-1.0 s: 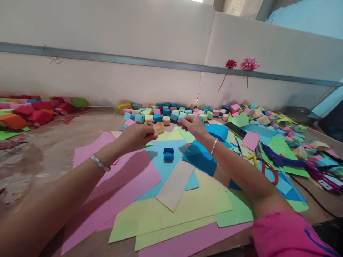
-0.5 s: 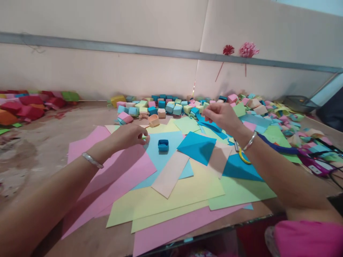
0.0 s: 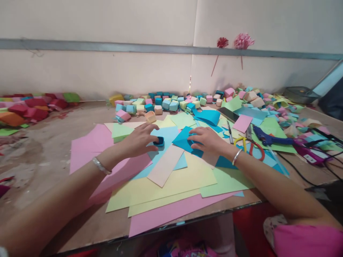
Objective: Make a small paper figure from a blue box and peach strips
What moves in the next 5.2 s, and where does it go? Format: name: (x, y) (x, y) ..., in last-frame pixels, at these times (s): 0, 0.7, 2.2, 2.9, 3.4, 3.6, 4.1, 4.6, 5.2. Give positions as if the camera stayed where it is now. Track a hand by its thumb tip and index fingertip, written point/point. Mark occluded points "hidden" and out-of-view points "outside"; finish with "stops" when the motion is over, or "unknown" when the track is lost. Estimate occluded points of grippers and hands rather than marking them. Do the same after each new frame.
peach paper strip: (166, 166) (166, 166) (172, 157) (172, 160) (174, 163) (175, 166) (176, 169) (175, 167) (175, 166)
dark blue folded paper sheet: (188, 141) (203, 132) (210, 135) stops
left hand: (158, 148)/(157, 145) (155, 142)/(157, 140) (163, 168)/(163, 151) (156, 163)/(160, 167) (162, 172)/(161, 177) (162, 173)/(161, 178) (161, 174)/(163, 179) (159, 170)/(163, 168) (158, 164)/(159, 171)
right hand: (192, 145)/(190, 142) (201, 138)/(202, 139) (190, 154)/(184, 138) (191, 155)/(188, 159) (191, 159)/(194, 164) (192, 156)/(192, 162) (191, 162)/(192, 166) (194, 158)/(192, 164) (192, 158)/(190, 161)

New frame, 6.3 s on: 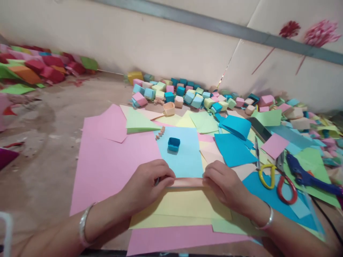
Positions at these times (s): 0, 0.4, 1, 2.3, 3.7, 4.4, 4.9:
peach paper strip: (188, 183) (188, 188) (187, 182) (188, 177) stops
left hand: (172, 175)/(174, 181) (174, 184)/(176, 189) (171, 177)/(176, 180) (172, 172)/(170, 177) (175, 176)/(176, 183) (177, 187)/(185, 183) unknown
right hand: (209, 175)/(207, 182) (204, 184)/(207, 193) (202, 182)/(203, 184) (207, 174)/(206, 178) (208, 171)/(207, 179) (206, 170)/(206, 178) (209, 170)/(206, 178)

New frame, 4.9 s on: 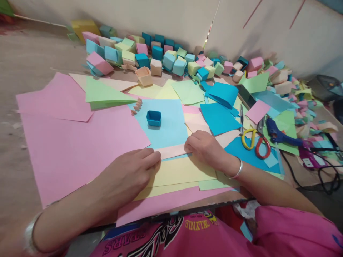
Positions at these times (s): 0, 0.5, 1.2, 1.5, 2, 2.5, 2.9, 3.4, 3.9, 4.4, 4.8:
right hand: (194, 143)/(191, 151) (193, 144)/(192, 152) (184, 163)/(180, 160) (184, 164)/(184, 162) (203, 158)/(202, 165) (191, 155)/(203, 159) (192, 147)/(192, 151) (198, 146)/(194, 152) (194, 147)/(192, 155) (188, 153)/(188, 157) (187, 151)/(189, 154)

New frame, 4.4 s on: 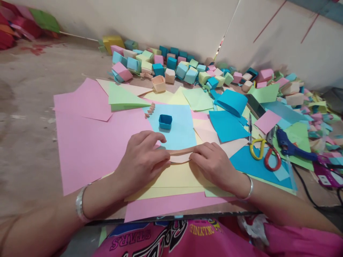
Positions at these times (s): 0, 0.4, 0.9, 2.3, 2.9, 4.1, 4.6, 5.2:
left hand: (169, 157)/(166, 160) (169, 160)/(162, 165) (168, 160)/(159, 164) (171, 160)/(172, 164) (172, 168)/(178, 165) (169, 169)/(180, 162) (170, 167)/(180, 163) (175, 169)/(180, 161)
right hand: (195, 157)/(195, 161) (194, 155)/(196, 158) (192, 152)/(198, 156) (200, 149)/(200, 154) (196, 165)/(188, 165) (187, 172)/(187, 155) (191, 169)/(203, 155) (189, 169)/(201, 150)

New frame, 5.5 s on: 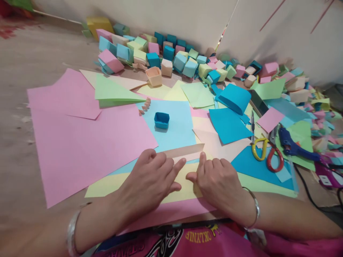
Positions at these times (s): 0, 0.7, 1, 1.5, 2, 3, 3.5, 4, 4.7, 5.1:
peach paper strip: (181, 154) (177, 157) (177, 157) (179, 158) (184, 147) (177, 155) (176, 151) stops
left hand: (178, 182)/(184, 160) (156, 193)/(153, 168) (156, 195)/(147, 179) (159, 158)/(155, 165) (183, 148)/(181, 152) (162, 166)/(155, 168) (160, 157)/(157, 160) (160, 155)/(155, 159) (159, 155)/(158, 157) (161, 160)/(168, 160)
right hand: (189, 173)/(201, 153) (191, 172)/(201, 155) (191, 171)/(202, 157) (198, 160)/(195, 146) (193, 162)/(194, 174) (199, 152)/(198, 159) (194, 151)/(195, 156) (192, 151)/(194, 156) (192, 155)/(190, 158) (185, 167)/(175, 158)

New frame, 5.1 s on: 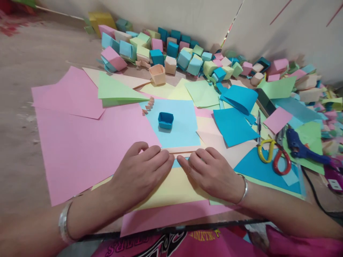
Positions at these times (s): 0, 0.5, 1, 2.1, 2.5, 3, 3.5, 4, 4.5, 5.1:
peach paper strip: (179, 152) (179, 153) (180, 153) (180, 154) (179, 153) (180, 158) (182, 164) (178, 147) (172, 144) (196, 120)
left hand: (165, 161)/(171, 161) (168, 161)/(174, 158) (169, 162)/(172, 160) (162, 157)/(159, 161) (162, 158)/(162, 160) (166, 160)/(167, 160) (178, 167)/(179, 161) (172, 154)/(165, 153) (158, 146)/(157, 144) (162, 149)/(165, 133)
right hand: (189, 168)/(179, 159) (190, 168)/(184, 160) (204, 170)/(201, 168) (204, 162)/(204, 169) (199, 155)/(198, 158) (202, 157)/(194, 158) (192, 163)/(192, 164) (189, 152)/(192, 154) (186, 145)/(190, 147) (205, 139)/(197, 138)

